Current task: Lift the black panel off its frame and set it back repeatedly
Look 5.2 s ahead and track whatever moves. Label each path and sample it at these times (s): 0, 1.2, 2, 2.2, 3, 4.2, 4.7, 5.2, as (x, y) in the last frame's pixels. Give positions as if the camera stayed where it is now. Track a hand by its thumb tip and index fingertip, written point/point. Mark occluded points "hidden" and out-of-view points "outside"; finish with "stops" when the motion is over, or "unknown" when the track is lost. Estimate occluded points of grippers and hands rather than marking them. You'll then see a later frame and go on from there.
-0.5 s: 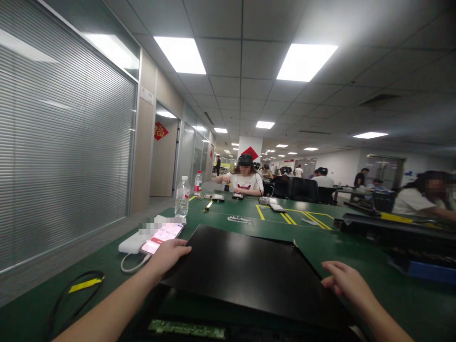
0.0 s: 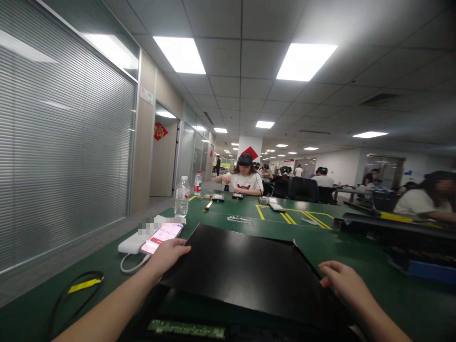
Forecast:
left hand: (191, 247)/(193, 246) (190, 247)/(191, 246) (192, 249)/(195, 244) (192, 249)/(197, 246) (191, 250)/(191, 251) (180, 258)/(188, 262) (175, 260)/(185, 262) (177, 257)/(191, 253)

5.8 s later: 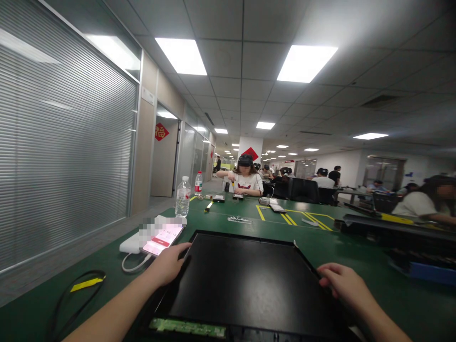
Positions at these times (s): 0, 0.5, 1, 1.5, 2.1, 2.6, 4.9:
left hand: (185, 259)/(194, 245) (179, 260)/(194, 246) (184, 252)/(193, 237) (190, 243)/(189, 232) (194, 250)/(198, 244) (197, 246)/(198, 251) (186, 232)/(187, 229)
right hand: (322, 267)/(317, 271) (324, 278)/(319, 278) (328, 284)/(321, 279) stops

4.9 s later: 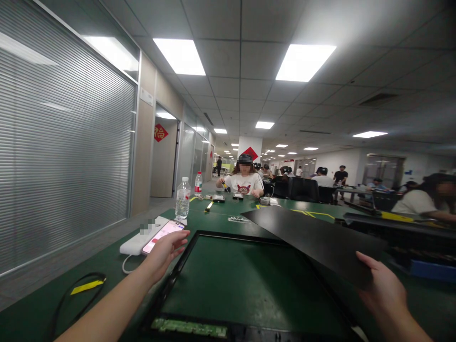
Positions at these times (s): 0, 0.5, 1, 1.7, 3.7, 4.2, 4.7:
thin black panel: hidden hidden (347, 257) (344, 260) hidden (272, 251) (254, 252)
left hand: (186, 234)/(188, 230) (192, 238)/(194, 237) (195, 242)/(195, 243) (198, 251)/(198, 251) (197, 243)/(198, 243) (194, 241)/(197, 241) (188, 239)/(189, 236)

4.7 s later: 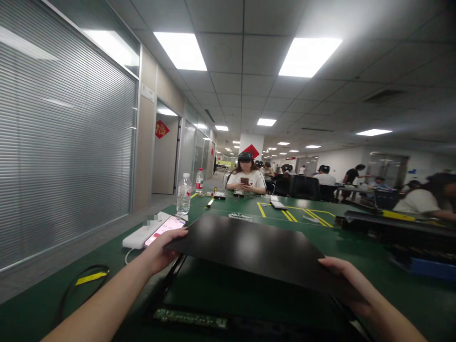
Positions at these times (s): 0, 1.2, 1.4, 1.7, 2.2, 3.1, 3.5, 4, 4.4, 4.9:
thin black panel: (253, 247) (247, 253) (250, 255) (251, 256) (248, 255) (250, 258) (250, 260) (249, 261) stops
left hand: (188, 233)/(189, 230) (190, 234)/(195, 224) (194, 238)/(198, 230) (195, 244)/(198, 236) (191, 239)/(194, 233) (192, 244)/(194, 237) (194, 238)/(195, 237) (193, 241)/(194, 237) (194, 243)/(198, 237) (195, 248)/(199, 240)

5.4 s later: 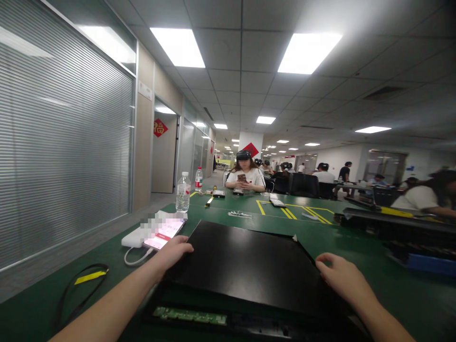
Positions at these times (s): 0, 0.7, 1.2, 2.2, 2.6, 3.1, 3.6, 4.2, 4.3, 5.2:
left hand: (194, 248)/(198, 243) (194, 251)/(197, 243) (196, 251)/(198, 242) (195, 244)/(197, 244) (191, 249)/(193, 252) (190, 253)/(190, 256) (189, 254)/(188, 258) (188, 254)/(189, 258) (188, 255)/(189, 258) (200, 297)/(215, 267)

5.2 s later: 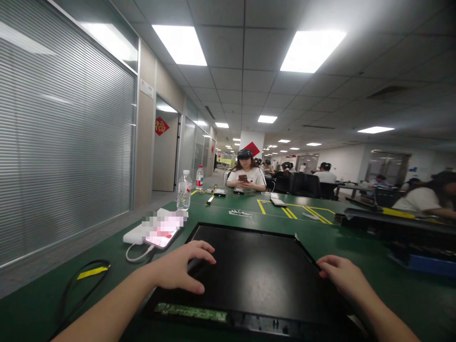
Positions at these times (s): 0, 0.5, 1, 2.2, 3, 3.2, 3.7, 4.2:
left hand: (200, 293)/(215, 265) (201, 308)/(213, 286) (200, 307)/(214, 290) (202, 308)/(217, 289) (198, 256)/(204, 251) (188, 249)/(192, 243) (178, 255)/(190, 251) (177, 254)/(191, 250)
right hand: (322, 263)/(317, 265) (322, 263)/(317, 265) (322, 262)/(316, 265) (322, 263)/(316, 265) (321, 262)/(316, 264) (324, 262)/(320, 263) (323, 273)/(314, 269) (329, 280)/(312, 269)

